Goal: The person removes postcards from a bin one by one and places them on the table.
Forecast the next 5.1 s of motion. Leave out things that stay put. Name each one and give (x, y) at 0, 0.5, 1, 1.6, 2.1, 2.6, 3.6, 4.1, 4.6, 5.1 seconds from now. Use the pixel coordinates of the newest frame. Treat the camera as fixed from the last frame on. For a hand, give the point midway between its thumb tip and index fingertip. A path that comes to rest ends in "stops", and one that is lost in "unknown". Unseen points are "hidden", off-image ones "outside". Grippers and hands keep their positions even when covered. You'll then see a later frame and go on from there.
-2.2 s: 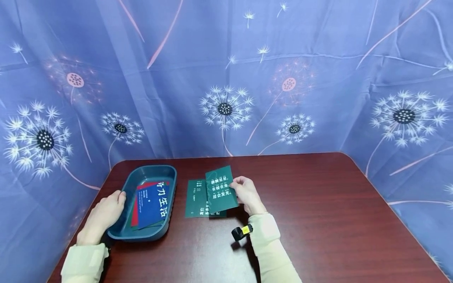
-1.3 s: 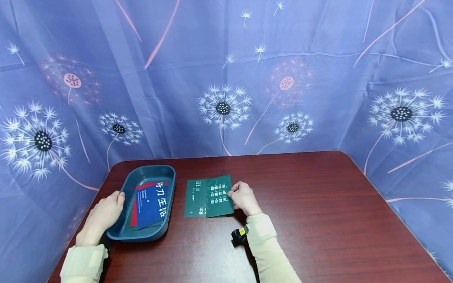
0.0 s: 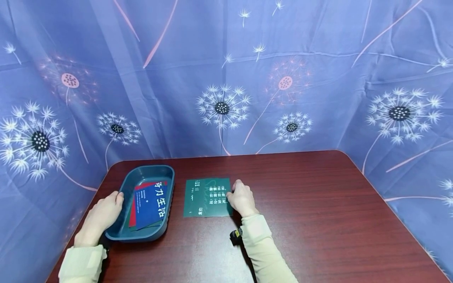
blue postcard with white characters: (151, 204) (151, 204) (151, 204) (151, 204) (145, 205) (144, 204) (143, 204) (142, 195) (167, 187) (188, 184)
right hand: (233, 193) (225, 188) (192, 191) (154, 205) (147, 204) (145, 200) (148, 194) (152, 195) (176, 183) (198, 181)

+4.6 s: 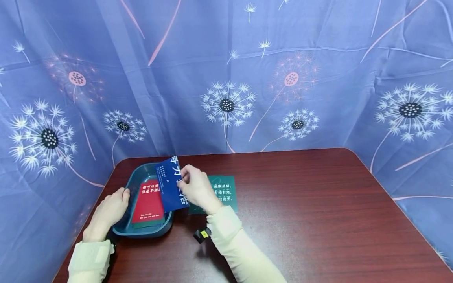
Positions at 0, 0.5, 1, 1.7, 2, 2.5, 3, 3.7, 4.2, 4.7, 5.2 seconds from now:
blue postcard with white characters: (172, 185) (192, 182) (215, 183) (229, 193) (231, 192) (231, 193) stops
right hand: (181, 181) (203, 179) (225, 180) (239, 187) (241, 188) (242, 190) (243, 189) (232, 179) (194, 187) (171, 197) (160, 210)

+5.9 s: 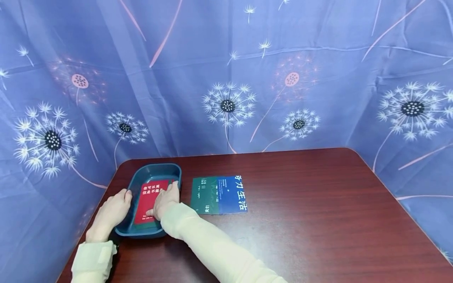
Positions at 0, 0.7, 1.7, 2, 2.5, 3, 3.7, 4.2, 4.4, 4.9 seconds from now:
red postcard with two horizontal lines of text: (151, 202) (150, 202) (148, 194) (147, 193) (154, 186) (202, 179) (241, 184) (240, 193) stops
right hand: (155, 205) (154, 202) (157, 186) (156, 187) (172, 189) (213, 181) (251, 183) (252, 194) (253, 195) (255, 197)

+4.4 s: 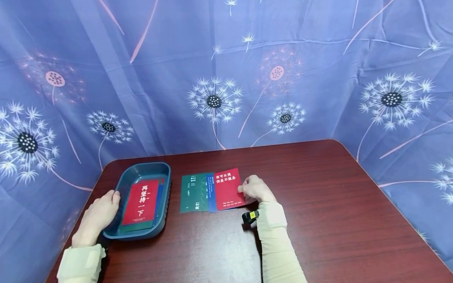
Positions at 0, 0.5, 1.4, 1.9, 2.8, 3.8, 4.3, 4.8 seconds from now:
right hand: (243, 190) (244, 192) (234, 179) (210, 179) (161, 196) (141, 205) (142, 200) (144, 198)

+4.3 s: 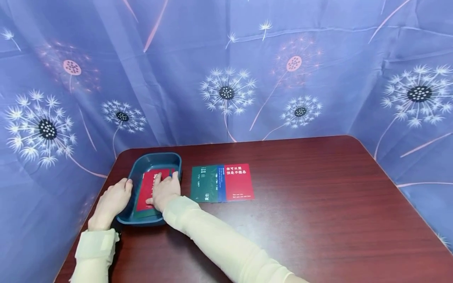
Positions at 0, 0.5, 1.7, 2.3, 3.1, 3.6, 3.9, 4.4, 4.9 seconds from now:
red postcard with one column of characters: (152, 190) (152, 188) (145, 187) (157, 180) (208, 165) (235, 175) (247, 179) stops
right hand: (154, 190) (155, 188) (155, 184) (174, 174) (223, 162) (248, 170) (259, 173) (262, 178) (261, 180)

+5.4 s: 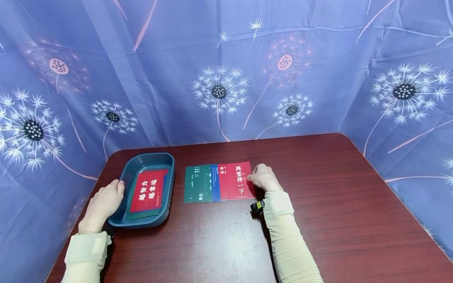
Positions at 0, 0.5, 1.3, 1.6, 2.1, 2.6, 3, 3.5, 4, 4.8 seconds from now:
right hand: (254, 178) (255, 176) (247, 170) (234, 168) (219, 170) (186, 172) (162, 176) (151, 192) (143, 190) (144, 189)

